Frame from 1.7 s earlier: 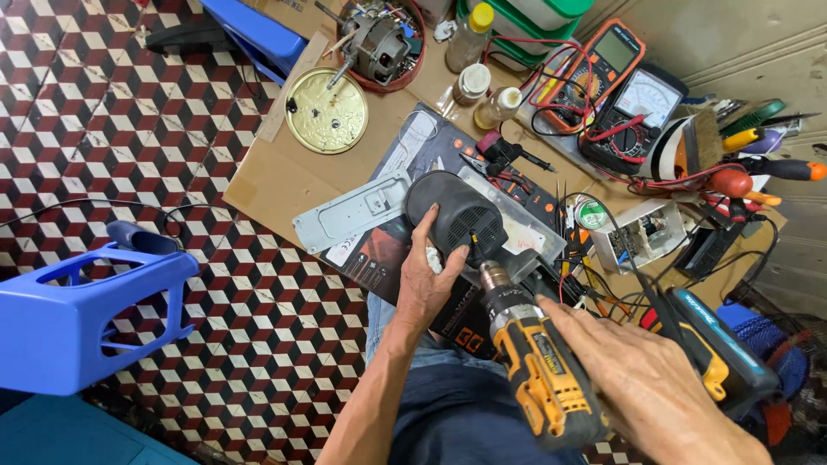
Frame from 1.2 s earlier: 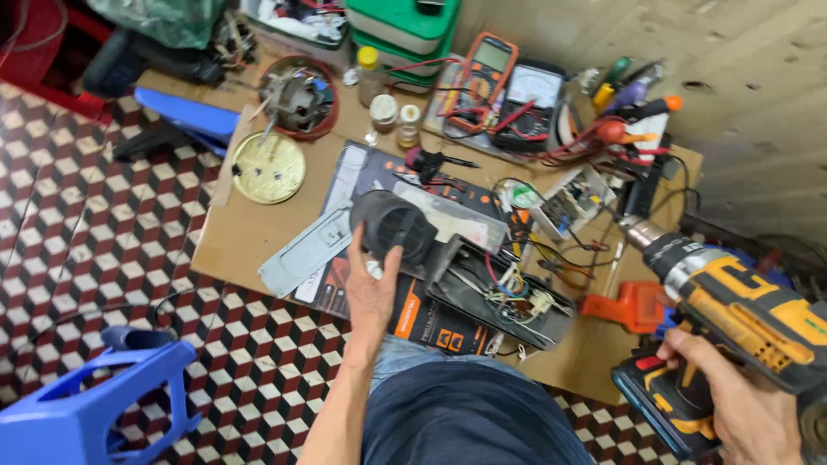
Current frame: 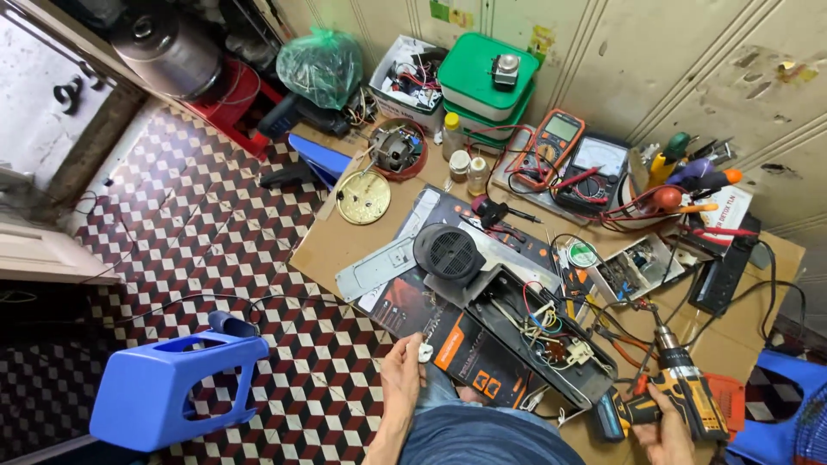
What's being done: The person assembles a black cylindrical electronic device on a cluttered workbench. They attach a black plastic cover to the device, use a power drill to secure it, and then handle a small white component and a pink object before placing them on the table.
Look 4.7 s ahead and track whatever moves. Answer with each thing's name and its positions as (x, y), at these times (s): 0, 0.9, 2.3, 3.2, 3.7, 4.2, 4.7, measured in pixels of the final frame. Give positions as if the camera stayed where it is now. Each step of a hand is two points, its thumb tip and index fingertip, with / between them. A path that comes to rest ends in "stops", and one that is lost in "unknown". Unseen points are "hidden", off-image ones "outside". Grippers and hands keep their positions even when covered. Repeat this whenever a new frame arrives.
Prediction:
yellow and black cordless drill: (685, 394) (670, 361) stops
small white plastic component: (425, 351) (405, 257) (409, 231) (394, 237) (394, 233) (400, 240) (402, 241)
metal electric motor: (397, 147) (397, 147) (381, 120) (363, 181) (361, 178) stops
dark green flat bar: hidden hidden hidden (397, 127) (397, 127) (412, 137) (410, 143)
left hand: (417, 337)/(426, 339) (393, 255)/(401, 261) (376, 147)/(381, 108) (366, 201)/(355, 169) (380, 174)/(367, 145) (407, 151)/(409, 133) (399, 151)/(408, 140)
right hand: (651, 386)/(643, 384) (574, 305)/(571, 298) (420, 216)/(410, 228) (404, 221)/(396, 234) (405, 219)/(397, 232) (412, 227)/(402, 239) (412, 228)/(404, 239)

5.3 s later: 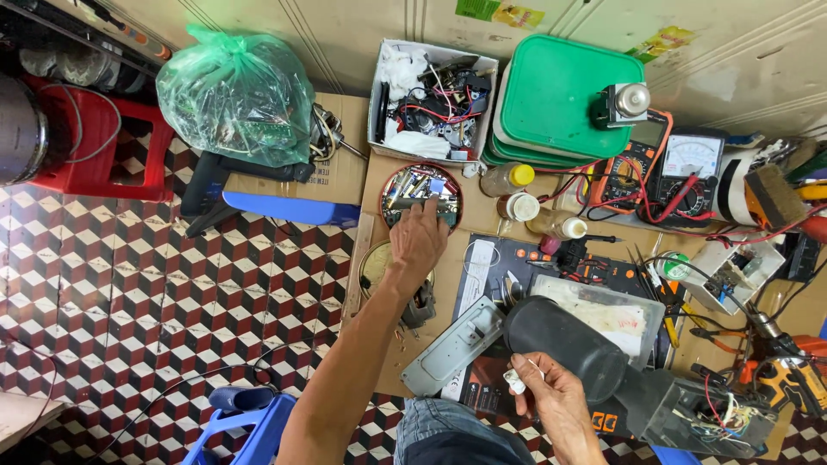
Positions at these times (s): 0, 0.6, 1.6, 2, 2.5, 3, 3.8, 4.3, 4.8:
small white plastic component: (514, 381) (502, 374) (507, 375) (505, 372) (505, 372) (506, 371) (498, 360) (493, 365) (488, 366)
dark green flat bar: (433, 205) (413, 204) stops
left hand: (444, 220)/(434, 198) (446, 213)/(437, 192) (446, 215)/(442, 181) (448, 219)/(435, 184) (451, 215)/(441, 182) (451, 217)/(434, 183) (446, 215)/(440, 196) (445, 222)/(449, 194) (441, 232)/(445, 201)
right hand: (517, 359)/(509, 372) (502, 355)/(496, 366) (509, 355)/(502, 366) (507, 353)/(500, 364) (506, 353)/(499, 364) (508, 351)/(501, 363) (497, 342)/(492, 341) (492, 344)/(486, 344) (487, 345)/(481, 347)

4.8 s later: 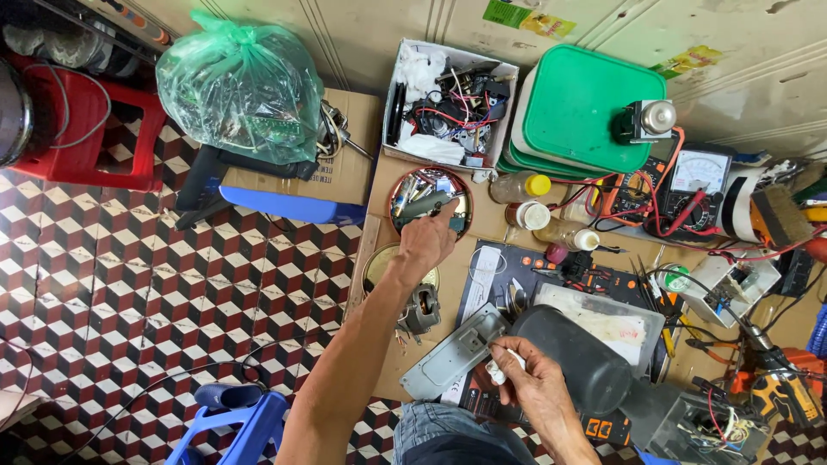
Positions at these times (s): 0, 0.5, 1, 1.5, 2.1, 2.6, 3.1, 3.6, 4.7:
small pink stick: hidden hidden (431, 239) (431, 239) (430, 238) (452, 212) (443, 217) stops
small blue stick: hidden hidden hidden hidden hidden hidden (413, 226) (416, 224) (453, 212)
dark green flat bar: (429, 207) (446, 206) (438, 187) (429, 194) stops
left hand: (448, 232)/(453, 200) (443, 217)/(440, 204) (435, 202)/(430, 183) (432, 228)/(433, 219) (423, 243)/(416, 232) (447, 205)/(441, 197) (400, 235)/(401, 230) (407, 232)/(409, 232) (412, 207)/(414, 207)

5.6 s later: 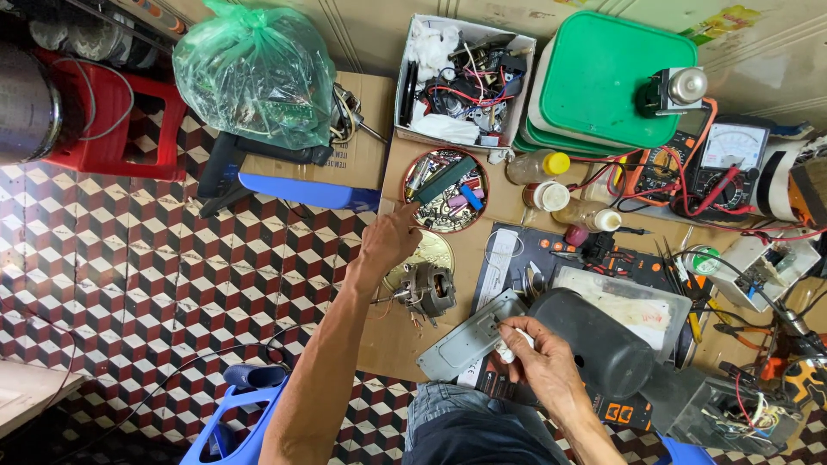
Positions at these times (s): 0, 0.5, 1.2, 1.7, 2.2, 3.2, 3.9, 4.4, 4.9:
left hand: (411, 231)/(414, 201) (416, 228)/(409, 194) (434, 255)/(441, 218) (421, 228)/(401, 187) (427, 231)/(419, 185) (439, 229)/(416, 217) (429, 214)/(414, 176) (443, 222)/(447, 182) (425, 197)/(440, 167)

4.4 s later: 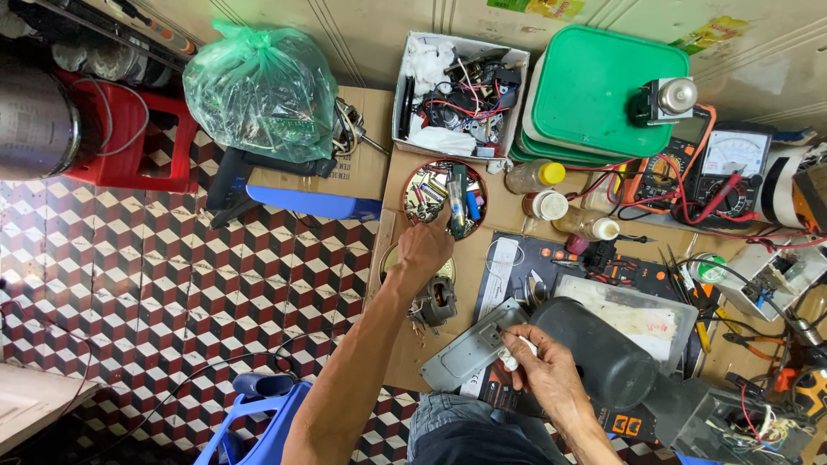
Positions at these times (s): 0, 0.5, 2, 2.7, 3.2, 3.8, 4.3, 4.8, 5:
small white plastic component: (510, 359) (512, 359) (521, 364) (523, 364) (524, 364) (530, 357) (530, 339) (435, 214) hidden
silver and blue cylinder: (455, 201) (453, 194) (421, 184) (421, 184) (421, 184) (421, 184) (421, 184) hidden hidden
left hand: (444, 236)/(447, 197) (426, 211)/(440, 182) (438, 214)/(434, 194) (438, 219)/(434, 206) (440, 224)/(443, 198) (443, 232)/(439, 209) (517, 354)/(525, 331) (456, 227)/(445, 214) (480, 228)/(449, 188)
right hand: (508, 339)/(501, 340) (510, 340)/(504, 339) (522, 346)/(514, 345) (523, 347)/(515, 345) (525, 347)/(515, 346) (534, 346)/(523, 342) (570, 339)/(521, 335) outside/(624, 437) outside

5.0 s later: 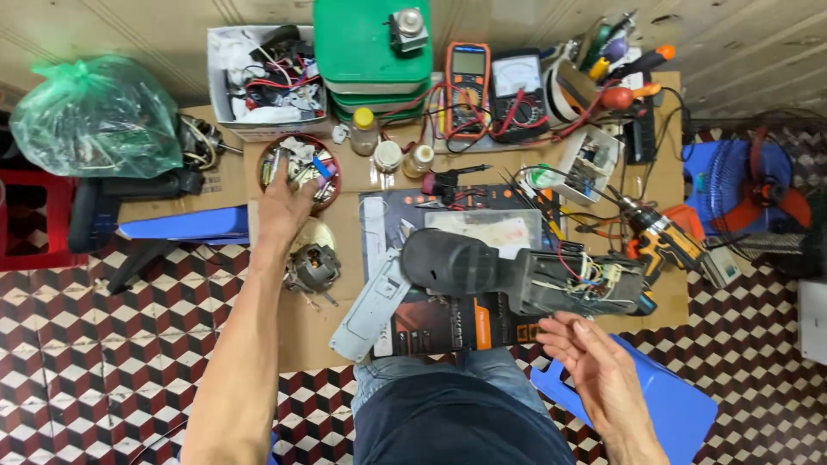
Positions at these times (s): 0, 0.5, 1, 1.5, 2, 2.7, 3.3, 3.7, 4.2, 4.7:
black fan body with exposed wiring: (513, 274) (513, 274) (507, 253) (506, 249) (506, 249) (508, 249) (509, 241) (510, 250) (519, 252) (499, 250)
left hand: (318, 184)/(282, 160) (470, 290)/(457, 270) (591, 288)/(564, 273) (574, 254)/(565, 241) (580, 312)/(574, 303) (565, 279)/(556, 285) (549, 267)/(532, 280) (548, 284)/(534, 266) (549, 292)/(534, 272) (500, 289)/(489, 269)
right hand: (583, 322)/(558, 316) (669, 261)/(651, 252) (626, 221)/(609, 219) (623, 206)/(601, 214) (572, 252)/(552, 247) (563, 270)/(552, 257) (562, 282)/(563, 273) (590, 260)/(578, 249) (628, 173)/(579, 194) (542, 282)/(529, 263)

